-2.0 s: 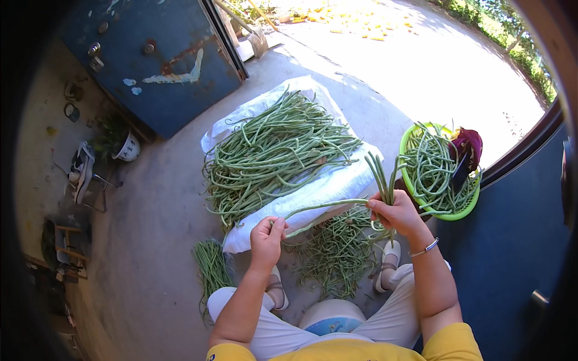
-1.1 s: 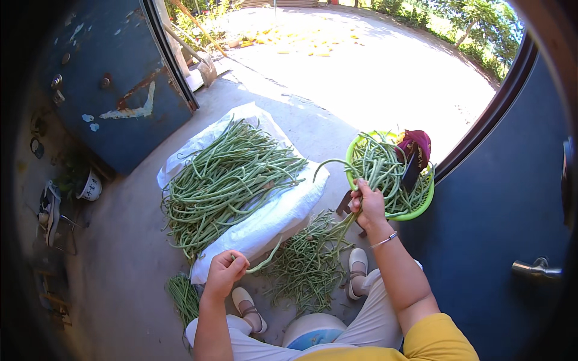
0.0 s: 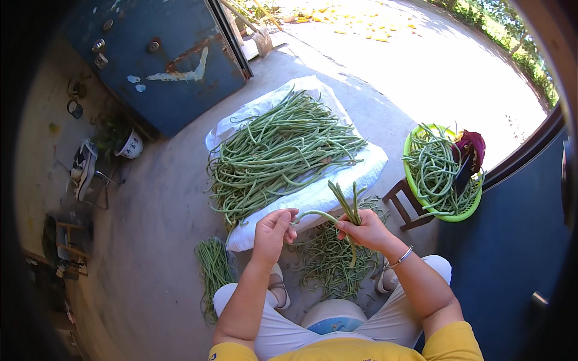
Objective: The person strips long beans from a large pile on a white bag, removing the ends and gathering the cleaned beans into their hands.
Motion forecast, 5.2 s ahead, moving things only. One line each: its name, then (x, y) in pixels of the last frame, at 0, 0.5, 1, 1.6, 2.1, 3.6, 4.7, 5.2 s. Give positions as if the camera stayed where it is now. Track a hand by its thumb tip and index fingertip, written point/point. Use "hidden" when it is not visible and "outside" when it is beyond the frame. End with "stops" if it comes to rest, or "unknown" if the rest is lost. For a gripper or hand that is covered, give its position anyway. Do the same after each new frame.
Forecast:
bunch of trimmed long beans: (353, 217) (354, 223) (362, 206) (366, 197) (371, 197) (385, 193) (405, 183) (411, 191)
long green bean: (331, 218) (338, 232) (346, 217) (343, 206) (350, 206) (336, 210) (369, 162) hidden
left hand: (289, 215)/(297, 216) (308, 238)/(308, 235) (321, 248)/(322, 246) (333, 247)/(337, 252) (325, 241)/(330, 247) (277, 219)/(283, 221) (283, 204)/(278, 198) (295, 204)/(291, 197)
right hand: (339, 225)/(338, 227) (342, 236)/(343, 234) (350, 208)/(341, 214) (350, 198)/(347, 198) (353, 197)/(353, 199) (372, 191)/(365, 191) (391, 182)/(388, 188) (416, 172)/(409, 176)

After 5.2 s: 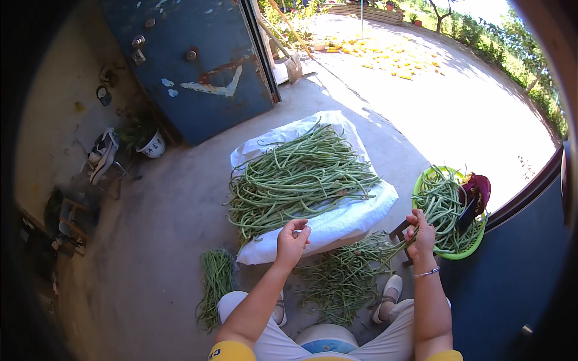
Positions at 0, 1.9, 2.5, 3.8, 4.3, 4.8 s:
bunch of trimmed long beans: (415, 227) (373, 239) (354, 247) (350, 253) (370, 240) (366, 237)
long green bean: hidden (341, 257) (335, 253) (329, 259) (341, 254) (342, 250)
left hand: (309, 228)/(306, 221) (320, 244)/(320, 241) (313, 236)/(317, 233) (318, 249)/(320, 254) (319, 272)/(314, 276) (331, 268)/(338, 274)
right hand: (422, 210)/(415, 213) (358, 242)/(357, 243) (340, 253)/(339, 257) (338, 264)/(339, 259) (353, 244)/(351, 245) (351, 237)/(349, 238)

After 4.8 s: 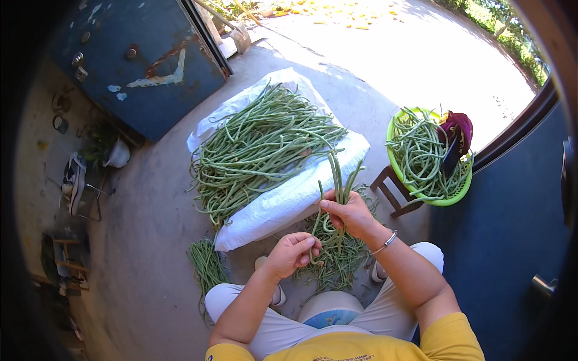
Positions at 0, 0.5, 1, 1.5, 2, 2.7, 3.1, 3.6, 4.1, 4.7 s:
bunch of trimmed long beans: (341, 198) (357, 187) (358, 187) (350, 187) (338, 199) (341, 198) (345, 188) (358, 176) (370, 170) (373, 173)
long green bean: (318, 217) (329, 203) (328, 200) (324, 204) (320, 197) (335, 184) hidden hidden hidden hidden
long green bean: hidden hidden hidden hidden hidden hidden hidden hidden (233, 93) (256, 203)
left hand: (310, 238)/(319, 244) (311, 238)/(312, 236) (307, 242)/(310, 240) (301, 230)/(316, 239) (312, 236)/(318, 235) (310, 234)/(316, 231) (276, 203)/(281, 201) (268, 141)/(264, 142) (229, 81)/(232, 84) (239, 189)/(246, 187)
right hand: (324, 201)/(323, 202) (339, 186)/(339, 189) (345, 178)/(346, 183) (333, 187)/(330, 188) (323, 202)/(320, 206) (333, 191)/(327, 198) (338, 175)/(333, 179) (348, 165)/(342, 171) (360, 160)/(353, 166) (361, 164)/(354, 173)

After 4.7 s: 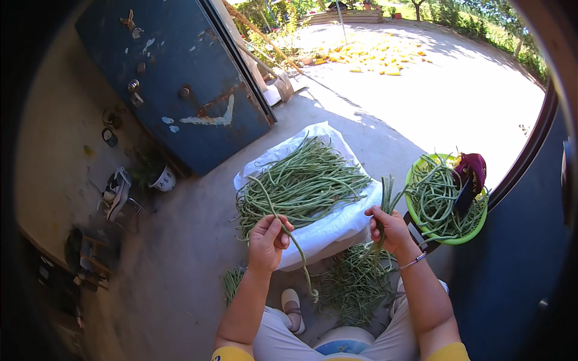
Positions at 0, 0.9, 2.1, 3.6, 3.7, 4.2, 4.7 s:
bunch of trimmed long beans: (385, 215) (340, 251) (341, 250) (342, 254) (344, 253) (353, 247) (345, 247)
long green bean: (287, 231) (334, 269) (328, 259) (325, 261) (327, 262) (339, 256) (329, 255)
left hand: (275, 220)/(281, 218) (289, 237)/(294, 236) (299, 240)/(310, 243) (296, 243)/(296, 245) (297, 243)/(297, 246) (311, 260)/(312, 254) (302, 251)/(306, 249)
right hand: (375, 207)/(369, 214) (328, 261)/(329, 266) (327, 259)/(326, 266) (332, 264)/(330, 268) (333, 264)/(332, 268) (342, 258)/(342, 263) (332, 257)/(331, 261)

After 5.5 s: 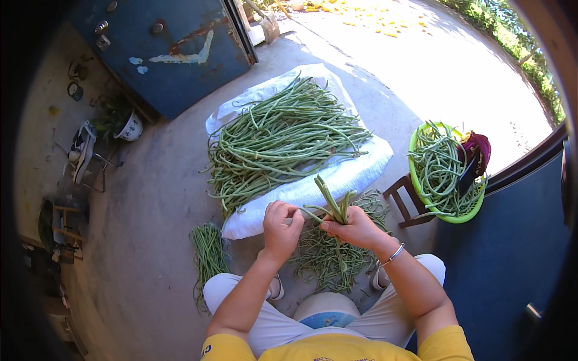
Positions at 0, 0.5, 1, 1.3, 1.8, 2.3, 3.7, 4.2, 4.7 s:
bunch of trimmed long beans: (340, 215) (345, 214) (342, 214) (342, 219) (319, 213) (359, 199) (355, 201) (382, 182) (390, 182)
long green bean: (325, 223) (327, 222) (324, 224) (323, 231) (302, 220) (342, 210) (329, 230) (346, 208) (351, 213)
left hand: (298, 212)/(297, 213) (303, 226)/(305, 218) (296, 224)/(293, 223) (288, 217)/(290, 225) (274, 195)/(277, 202) (286, 238)/(289, 231) (323, 242)/(334, 244) (322, 246)/(329, 243) (319, 250)/(327, 252)
right hand: (324, 225)/(326, 229) (327, 224)/(322, 225) (326, 229)/(325, 229) (327, 230)/(327, 233) (304, 224)/(307, 230) (343, 206)/(338, 207) (338, 200)/(340, 207) (373, 175)/(368, 178) (385, 172)/(380, 174)

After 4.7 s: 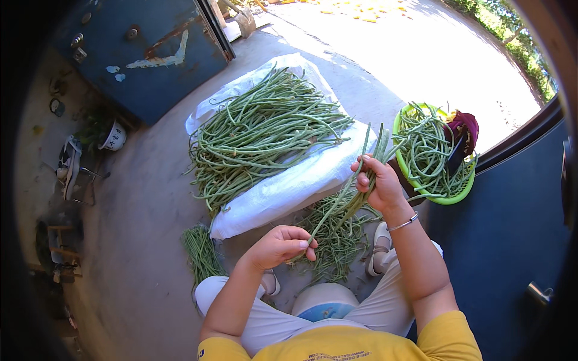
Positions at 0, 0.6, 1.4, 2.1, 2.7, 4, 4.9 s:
bunch of trimmed long beans: (374, 167) (383, 168) (393, 164) (381, 164) (379, 164) (369, 173) (343, 196)
long green bean: (336, 202) (352, 190) hidden hidden hidden hidden hidden
long green bean: hidden hidden hidden hidden (241, 127) (268, 214) (316, 207)
left hand: (306, 244)/(314, 244) (303, 231)/(304, 229) (257, 206)/(261, 206) (256, 146)/(253, 140) (237, 115)/(235, 115) (247, 180)/(255, 178) (318, 231)/(322, 229)
right hand: (368, 157)/(363, 159) (385, 145)/(377, 145) (401, 142)/(394, 146) (380, 149)/(373, 152) (379, 148)/(370, 156) (360, 163)/(355, 173) (326, 194)/(326, 197)

